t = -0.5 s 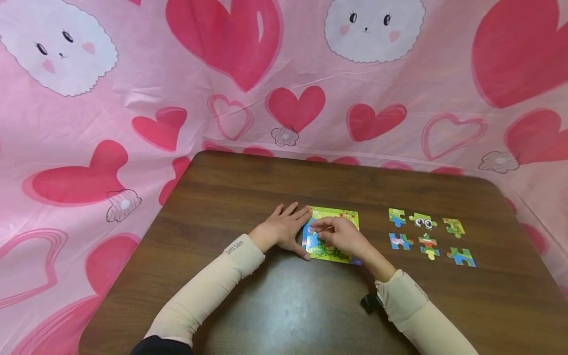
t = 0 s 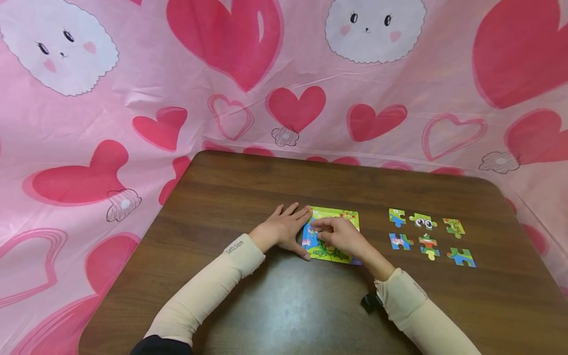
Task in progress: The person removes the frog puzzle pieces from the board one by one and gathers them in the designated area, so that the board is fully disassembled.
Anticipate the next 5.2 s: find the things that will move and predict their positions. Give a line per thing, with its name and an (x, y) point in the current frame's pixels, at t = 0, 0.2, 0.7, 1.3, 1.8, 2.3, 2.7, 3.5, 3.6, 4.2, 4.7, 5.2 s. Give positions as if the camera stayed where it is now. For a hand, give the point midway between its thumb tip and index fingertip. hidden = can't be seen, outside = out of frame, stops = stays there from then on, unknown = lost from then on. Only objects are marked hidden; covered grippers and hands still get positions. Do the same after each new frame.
blue corner puzzle piece with pink lotus: (311, 246) (312, 244) (312, 241) (348, 233) (384, 238) (400, 256) (403, 265) stops
right hand: (314, 232) (313, 233) (314, 236) (348, 222) (382, 227) (399, 243) (402, 251) (405, 251) (406, 250) (409, 243) (385, 229) (355, 221)

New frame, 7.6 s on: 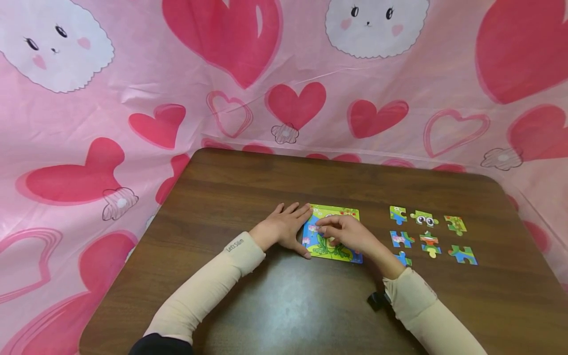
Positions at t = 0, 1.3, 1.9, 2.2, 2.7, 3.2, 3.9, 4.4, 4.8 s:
green frog belly puzzle piece: (331, 250) (331, 250) (331, 250) (331, 250) (331, 250) (331, 250) (330, 246) (335, 242) (355, 231)
right hand: (319, 229) (326, 229) (328, 245) (329, 248) (327, 245) (330, 246) (327, 245) (332, 237) (355, 227)

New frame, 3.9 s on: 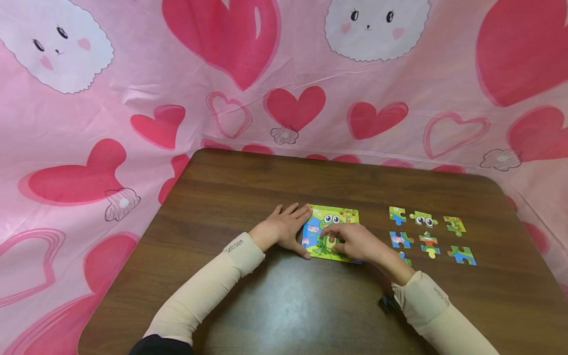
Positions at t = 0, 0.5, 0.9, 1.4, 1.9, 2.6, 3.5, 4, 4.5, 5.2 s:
green frog belly puzzle piece: (330, 247) (335, 242) (355, 232) (391, 232) (430, 246) (443, 272) (440, 270) stops
right hand: (327, 245) (331, 238) (355, 228) (394, 224) (436, 240) (450, 264) (456, 259) (459, 260) (443, 246) (386, 228)

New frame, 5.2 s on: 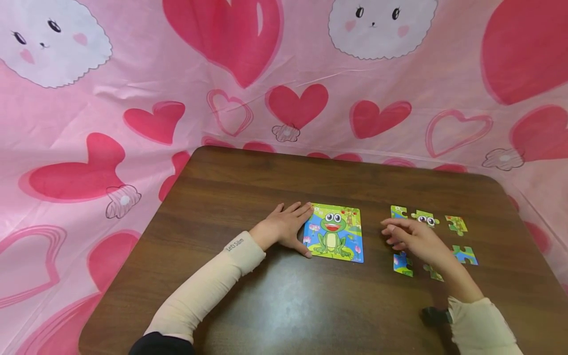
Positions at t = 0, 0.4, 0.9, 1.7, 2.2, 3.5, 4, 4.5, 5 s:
blue corner puzzle piece with frog leg: (353, 251) (353, 251) (353, 251) (353, 251) (353, 250) (387, 232) (425, 237) (459, 253) (466, 266)
right hand: (388, 227) (363, 225) (347, 229) (346, 231) (346, 236) (385, 226) (424, 232) (463, 249) unknown

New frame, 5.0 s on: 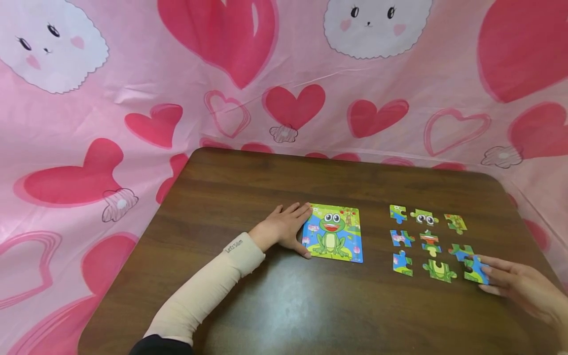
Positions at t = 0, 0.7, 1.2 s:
blue corner puzzle piece with frog leg: (466, 264) (476, 282) (476, 283)

